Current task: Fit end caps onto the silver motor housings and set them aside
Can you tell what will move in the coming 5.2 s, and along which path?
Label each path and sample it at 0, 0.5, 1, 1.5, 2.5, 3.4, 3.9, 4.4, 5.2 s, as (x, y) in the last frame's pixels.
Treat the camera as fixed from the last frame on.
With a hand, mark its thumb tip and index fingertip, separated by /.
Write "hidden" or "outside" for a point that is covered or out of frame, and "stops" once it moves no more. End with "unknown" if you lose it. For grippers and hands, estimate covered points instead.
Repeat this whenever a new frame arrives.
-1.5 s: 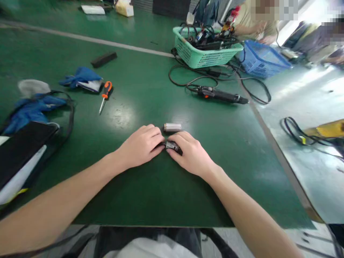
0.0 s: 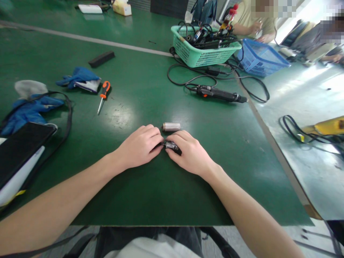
short silver motor with dark markings: (171, 145) (173, 145) (174, 144) (175, 143) (173, 145) (214, 131) (228, 125) stops
long plain silver motor: (171, 127) (171, 127) (171, 127) (171, 127) (171, 127) (171, 127) (171, 127) (171, 127) (173, 143)
right hand: (169, 148)/(165, 144) (171, 148)/(166, 144) (172, 148)/(167, 142) (173, 147)/(167, 140) (172, 148)/(165, 143) (173, 149)/(165, 148) (226, 127)/(220, 122) (224, 123)/(225, 110) (176, 148)/(175, 141)

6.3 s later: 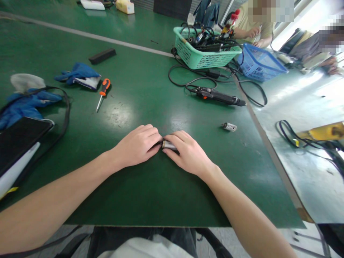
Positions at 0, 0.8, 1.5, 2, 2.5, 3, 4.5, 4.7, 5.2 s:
short silver motor with dark markings: (230, 127) (230, 127) (230, 127) (230, 127) (230, 127) (230, 127) (230, 127) (223, 128) (202, 132)
long plain silver motor: (170, 145) (170, 145) (171, 145) (172, 145) (172, 145) (172, 145) (198, 121) (212, 118) (193, 120)
right hand: (164, 149)/(163, 142) (166, 149)/(163, 142) (167, 149)/(164, 142) (167, 149)/(164, 143) (168, 149)/(165, 143) (169, 149)/(165, 142) (200, 124)/(193, 119) (211, 121)/(209, 112) (194, 125)/(194, 115)

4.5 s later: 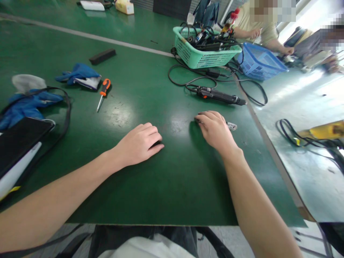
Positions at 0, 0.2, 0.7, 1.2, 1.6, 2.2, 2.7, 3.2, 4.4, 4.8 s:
short silver motor with dark markings: (232, 126) (225, 127) (204, 131) (178, 136) (178, 139) (169, 145) (170, 144) (171, 144) stops
long plain silver motor: (199, 120) (213, 118) (194, 119) (168, 129) (169, 127) (169, 125) (165, 116) stops
left hand: (163, 146)/(159, 144) (162, 144)/(159, 144) (160, 142)/(159, 144) (159, 138)/(160, 133) (158, 137)/(163, 126) (157, 140)/(160, 137) (160, 145)/(159, 146) stops
right hand: (201, 123)/(194, 119) (212, 120)/(210, 111) (195, 124)/(195, 115) (172, 141)/(170, 121) (179, 144)/(176, 139) (172, 148)/(168, 144) (171, 149)/(168, 144) (168, 150)/(167, 145) stops

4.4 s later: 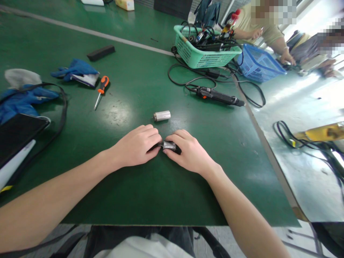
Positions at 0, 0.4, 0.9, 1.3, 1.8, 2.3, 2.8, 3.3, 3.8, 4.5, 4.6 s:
short silver motor with dark markings: (169, 145) (170, 146) (171, 145) (172, 145) (172, 145) (172, 144) (172, 144) (172, 145) (205, 135) (231, 126) (232, 126)
right hand: (166, 150)/(165, 145) (166, 149)/(166, 146) (168, 149)/(166, 145) (169, 149)/(167, 144) (170, 149)/(167, 144) (170, 149)/(167, 144) (169, 148)/(166, 144) (170, 149)/(165, 143) (183, 142)/(171, 139) (226, 126)/(223, 125) (226, 125)/(223, 125)

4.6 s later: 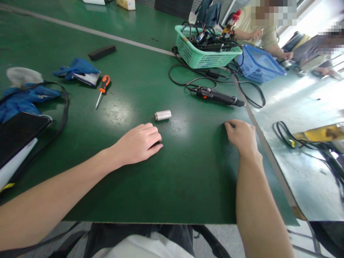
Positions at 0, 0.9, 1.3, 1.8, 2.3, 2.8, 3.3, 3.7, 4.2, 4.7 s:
long plain silver motor: (163, 115) (169, 124) (169, 135) (171, 142) (171, 143) (170, 143) (171, 143) (171, 143) (172, 142) (173, 141)
left hand: (162, 145)/(157, 145) (159, 142)/(165, 141) (157, 136)/(160, 132) (159, 142)/(159, 143) (160, 142)/(158, 142) (160, 142)/(159, 141) (159, 141)/(159, 142) (159, 141)/(158, 142) stops
right hand: (227, 124)/(224, 125) (184, 132)/(175, 116) (173, 141)/(167, 132) (167, 147)/(165, 140) (167, 148)/(165, 142) (166, 148)/(165, 142) (167, 148)/(165, 142) (167, 147)/(165, 142) (169, 147)/(165, 139) (170, 145)/(166, 138)

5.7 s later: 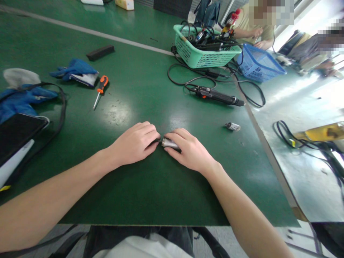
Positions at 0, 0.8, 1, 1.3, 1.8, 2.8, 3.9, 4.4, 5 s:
short silver motor with dark markings: (233, 127) (228, 124) (227, 124) (226, 123) (183, 124) (182, 128) (173, 140) (171, 143) (169, 146)
long plain silver motor: (170, 143) (217, 129) (228, 130) (228, 129) (188, 130) (173, 137) (168, 128) stops
left hand: (158, 142)/(157, 142) (159, 143)/(156, 141) (159, 142)/(156, 141) (158, 142)/(156, 141) (157, 141)/(155, 140) (159, 147)/(170, 138) (157, 142)/(163, 136) (155, 142)/(161, 138) (159, 147)/(159, 144)
right hand: (166, 148)/(163, 140) (219, 131)/(211, 127) (227, 132)/(223, 124) (224, 133)/(227, 120) (184, 134)/(183, 122) (186, 129)/(180, 124) (176, 145)/(170, 137) (172, 148)/(166, 142) (170, 150)/(166, 144)

